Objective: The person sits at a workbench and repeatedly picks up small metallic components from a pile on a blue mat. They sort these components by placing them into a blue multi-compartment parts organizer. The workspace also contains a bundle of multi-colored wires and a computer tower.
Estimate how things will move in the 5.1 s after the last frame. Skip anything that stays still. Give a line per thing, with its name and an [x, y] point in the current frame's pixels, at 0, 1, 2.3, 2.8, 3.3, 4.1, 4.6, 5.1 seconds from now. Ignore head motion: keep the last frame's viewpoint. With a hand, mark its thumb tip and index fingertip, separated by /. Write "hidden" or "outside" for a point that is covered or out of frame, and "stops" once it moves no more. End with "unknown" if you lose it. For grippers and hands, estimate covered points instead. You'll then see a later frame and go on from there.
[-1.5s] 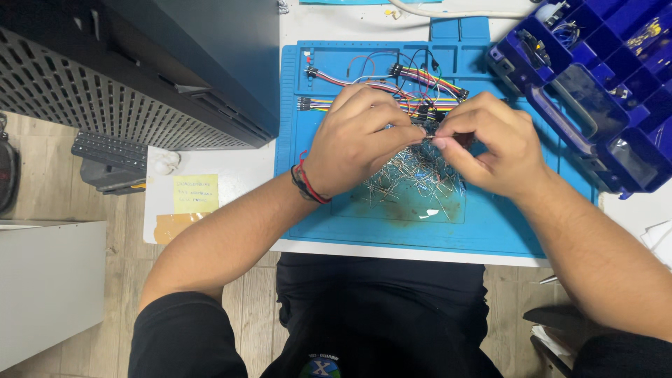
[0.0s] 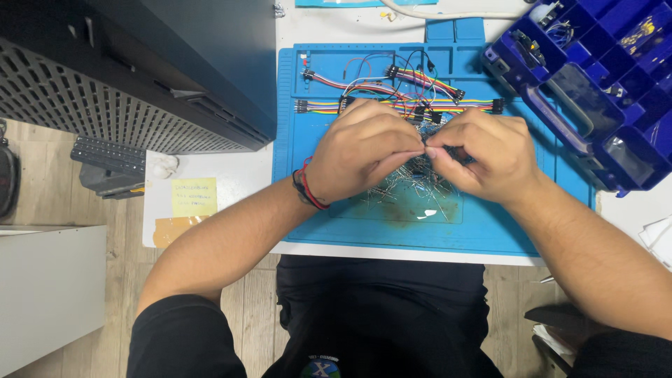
left hand: [418, 150]/[421, 148] [417, 144]/[424, 143] [406, 128]/[407, 126] [393, 121]/[411, 119] [395, 147]/[404, 138] [411, 138]/[417, 133] [412, 147]/[418, 127] [421, 150]/[427, 129]

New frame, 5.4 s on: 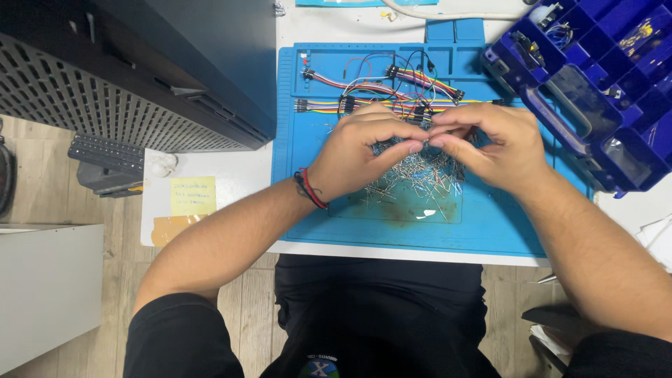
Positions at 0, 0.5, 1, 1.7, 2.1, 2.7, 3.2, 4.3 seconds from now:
small wire-lead resistor: [427, 141] [424, 151] [426, 156] [427, 156] [428, 151] [424, 157] [429, 148] [436, 140]
left hand: [418, 143]/[428, 137] [420, 151]/[424, 152] [419, 153]/[423, 151] [418, 155]/[423, 154] [417, 147]/[424, 144] [421, 154]/[424, 152] [418, 149]/[424, 145] [416, 150]/[414, 149]
right hand: [428, 135]/[434, 122] [423, 146]/[429, 148] [429, 153]/[431, 158] [428, 152]/[429, 155] [432, 149]/[434, 151] [420, 154]/[427, 157] [430, 145]/[432, 146] [448, 132]/[444, 136]

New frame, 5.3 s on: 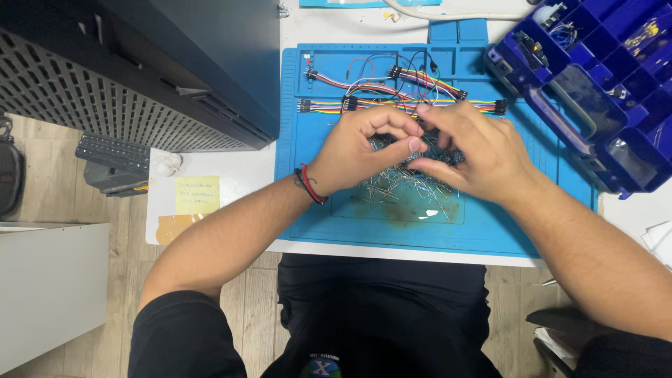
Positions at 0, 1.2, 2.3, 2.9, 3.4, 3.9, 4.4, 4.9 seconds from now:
left hand: [416, 143]/[422, 136] [419, 141]/[426, 139] [416, 136]/[419, 130] [415, 132]/[417, 123] [401, 115]/[404, 101] [391, 139]/[365, 140] [393, 121]/[377, 129] [411, 126]/[419, 127]
right hand: [416, 158]/[423, 108] [416, 156]/[424, 114] [649, 60]/outside unknown

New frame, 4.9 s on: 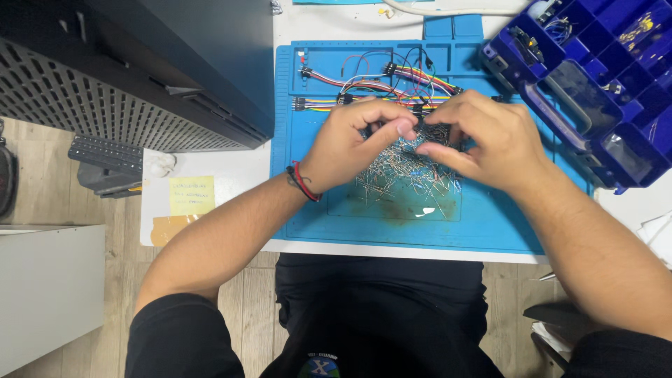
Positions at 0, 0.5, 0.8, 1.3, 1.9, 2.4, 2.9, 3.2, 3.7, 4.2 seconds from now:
small wire-lead resistor: [416, 129] [423, 139] [424, 137] [431, 132] [427, 140] [420, 137] [424, 136] [426, 137] [428, 142] [428, 144]
left hand: [406, 124]/[414, 125] [414, 132]/[424, 128] [417, 141]/[422, 134] [423, 156]/[429, 131] [419, 151]/[423, 138] [414, 138]/[419, 135] [415, 140]/[424, 139] [417, 143]/[425, 140] [421, 147]/[429, 143] [418, 148]/[425, 149]
right hand: [416, 152]/[431, 120] [422, 138]/[425, 139] [429, 133]/[430, 135] [431, 129]/[437, 130] [431, 129]/[444, 144] [424, 136]/[431, 143] [425, 135]/[433, 139] [428, 135]/[432, 134] [426, 138]/[431, 140] [430, 142]/[433, 143]

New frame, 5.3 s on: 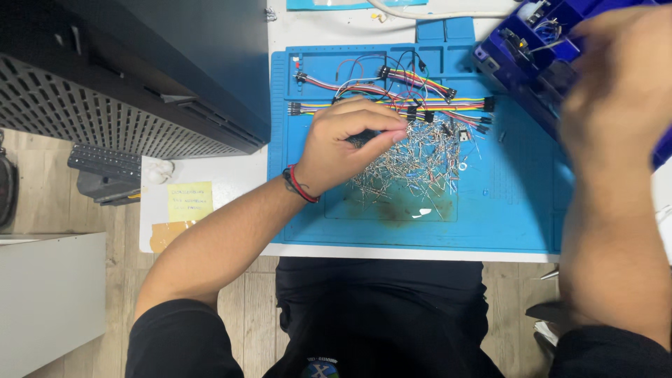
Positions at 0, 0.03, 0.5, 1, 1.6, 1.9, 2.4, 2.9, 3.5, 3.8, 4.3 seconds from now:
small wire-lead resistor: [548, 45] [579, 34] hidden hidden hidden hidden hidden hidden hidden hidden hidden
small wire-lead resistor: hidden hidden hidden hidden hidden hidden hidden [415, 155] [426, 140] [420, 143] [418, 138]
left hand: [403, 133]/[404, 130] [403, 134]/[404, 132] [408, 139]/[407, 138] [406, 148]/[413, 137] [404, 165]/[411, 144] [406, 167]/[411, 147] [408, 174]/[410, 152] [415, 166]/[417, 143] [413, 146]/[416, 141] [413, 143]/[416, 140] [410, 137]/[416, 135]
right hand: [611, 74]/[587, 37] [629, 77]/[606, 26] unknown

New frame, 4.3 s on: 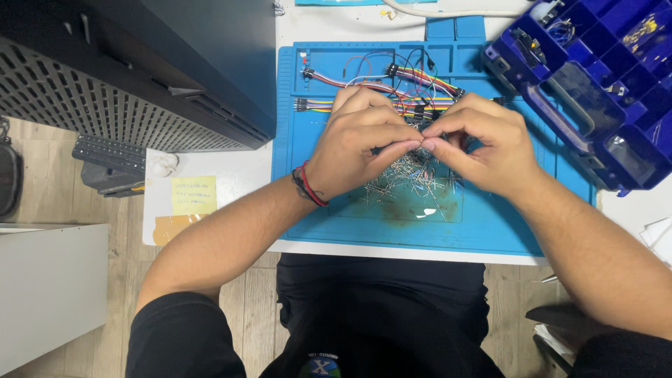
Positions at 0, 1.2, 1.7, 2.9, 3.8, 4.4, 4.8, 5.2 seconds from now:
small wire-lead resistor: [423, 140] [423, 142] [421, 143] [423, 147] [426, 136] [419, 137] [427, 126] hidden
left hand: [416, 139]/[422, 136] [417, 144]/[419, 142] [417, 142]/[417, 138] [420, 147]/[419, 143] [414, 138]/[416, 135] [417, 145]/[420, 134] [415, 136]/[424, 119] [413, 137]/[419, 123]
right hand: [423, 137]/[427, 134] [425, 141]/[429, 145] [425, 140]/[426, 141] [427, 142]/[427, 145] [443, 136]/[448, 119] [413, 155]/[419, 107] [426, 144]/[440, 98] [662, 15]/[668, 35]

